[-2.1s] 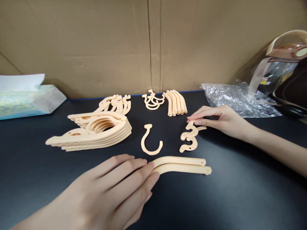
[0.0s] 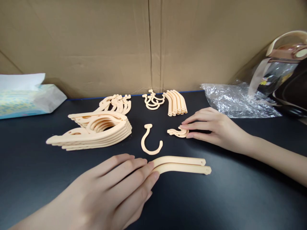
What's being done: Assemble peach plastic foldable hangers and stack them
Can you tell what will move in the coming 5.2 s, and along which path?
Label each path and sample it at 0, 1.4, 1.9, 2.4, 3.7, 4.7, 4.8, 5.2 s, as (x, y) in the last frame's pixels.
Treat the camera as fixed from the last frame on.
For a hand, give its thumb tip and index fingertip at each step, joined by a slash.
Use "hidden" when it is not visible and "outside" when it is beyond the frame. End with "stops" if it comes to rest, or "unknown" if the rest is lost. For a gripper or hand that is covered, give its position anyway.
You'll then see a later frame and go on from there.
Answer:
left hand: (138, 192)/(157, 179) (137, 192)/(158, 179) (138, 191)/(157, 180) (139, 191)/(158, 178) (137, 191)/(158, 180) (152, 188)/(160, 171) (152, 187)/(160, 171) (147, 178)/(162, 163)
right hand: (187, 135)/(181, 132) (187, 133)/(182, 129) (191, 128)/(181, 131) (191, 128)/(180, 132) (186, 137)/(182, 137) (189, 144)/(183, 138) (191, 161)/(184, 146) (189, 168)/(189, 161)

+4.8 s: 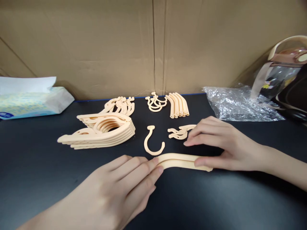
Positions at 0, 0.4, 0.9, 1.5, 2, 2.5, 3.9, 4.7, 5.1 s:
peach plastic hanger hook: (146, 144) (146, 144) (146, 144) (146, 144) (146, 144) (146, 144) (149, 144) (166, 176) (163, 169)
left hand: (156, 184)/(163, 170) (150, 176)/(165, 162) (148, 175)/(148, 175) (139, 164)/(131, 179) (139, 163)/(133, 178) (140, 156)/(144, 154) (140, 163)/(154, 161) (163, 216)/(167, 205) (163, 207)/(163, 197)
right hand: (193, 162)/(186, 147) (190, 169)/(190, 162) (194, 159)/(190, 155) (192, 149)/(187, 149) (191, 148)/(197, 152) (191, 148)/(193, 151) (192, 147)/(188, 149) (187, 167)/(182, 162) (191, 159)/(190, 163)

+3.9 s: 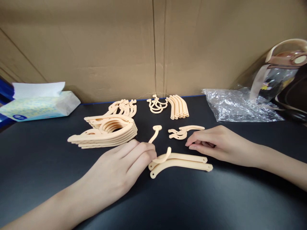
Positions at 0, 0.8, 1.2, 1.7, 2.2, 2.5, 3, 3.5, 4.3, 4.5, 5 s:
peach plastic hanger hook: (151, 144) (167, 173) (163, 167) (170, 159) (172, 160) (174, 156) (178, 165) (183, 148) (183, 164) (185, 154) (191, 136)
peach curved hanger arm: (181, 164) (181, 164) (181, 164) (181, 164) (181, 164) (181, 164) (179, 163) (178, 162) (158, 192) (139, 193) (138, 180)
peach curved hanger arm: (178, 156) (178, 156) (178, 156) (178, 156) (178, 156) (178, 156) (178, 156) (178, 156) (176, 154) (187, 153) (191, 153)
left hand: (142, 159)/(154, 159) (162, 204)/(166, 198) (162, 196)/(163, 191) (159, 182)/(157, 183) (156, 185)/(160, 181) (154, 178)/(162, 181) (154, 180)/(160, 192) (151, 174)/(162, 168) (150, 165)/(161, 164) (156, 171)/(159, 167) (152, 174)/(164, 170)
right hand: (191, 146)/(187, 148) (185, 163)/(181, 160) (189, 157)/(188, 160) (186, 178)/(186, 178) (188, 191)/(186, 187) (190, 195)/(182, 193) (185, 214)/(175, 177) (190, 197)/(179, 165) (192, 219)/(182, 177) (194, 207)/(186, 171) (189, 178)/(189, 163)

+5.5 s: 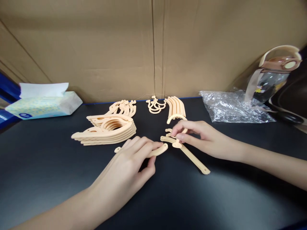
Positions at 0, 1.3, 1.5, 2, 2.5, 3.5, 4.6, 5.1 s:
peach plastic hanger hook: (185, 121) (182, 119) (180, 116) (180, 120) (179, 122) (178, 125) (176, 123) (179, 125)
peach curved hanger arm: (143, 151) (145, 152) (144, 151) (145, 150) (150, 151) (148, 150) (148, 153) (147, 154)
left hand: (152, 155)/(165, 149) (161, 150)/(165, 145) (159, 149)/(162, 146) (161, 150)/(165, 146) (164, 154)/(169, 150) (163, 153)/(166, 148) (164, 155)/(169, 150) (166, 158)/(168, 155)
right hand: (177, 136)/(174, 141) (175, 132)/(176, 129) (177, 128)/(179, 126) (177, 131)/(178, 128) (176, 134)/(173, 132) (176, 135)/(172, 134) (174, 135)/(171, 136) (174, 138)/(173, 142)

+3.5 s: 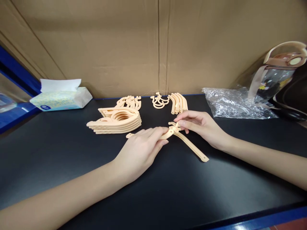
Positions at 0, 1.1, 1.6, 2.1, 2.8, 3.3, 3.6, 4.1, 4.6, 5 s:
peach plastic hanger hook: (179, 115) (178, 114) (180, 116) (182, 114) (182, 114) (185, 114) (186, 114) stops
right hand: (177, 124)/(174, 124) (176, 124)/(172, 126) (176, 126)/(175, 131) (176, 126)/(176, 131) stops

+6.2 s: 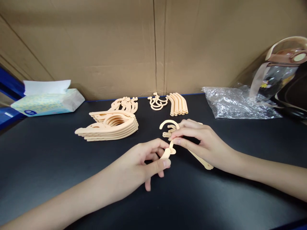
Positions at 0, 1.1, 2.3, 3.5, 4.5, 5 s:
peach plastic hanger hook: (177, 127) (174, 131) (169, 128) (165, 127) stops
peach curved hanger arm: (147, 169) (149, 177) (143, 172) (140, 170) stops
peach curved hanger arm: (191, 150) (191, 150) (191, 149) (186, 146) (187, 168) (186, 170)
left hand: (173, 160)/(174, 158) (175, 159)/(170, 165) (167, 147)/(171, 145) (165, 141)/(170, 142) stops
right hand: (173, 140)/(170, 143) (174, 147)/(168, 144) (175, 136)/(183, 137) (183, 142)/(171, 144) (184, 149)/(177, 157) (181, 170)/(183, 171)

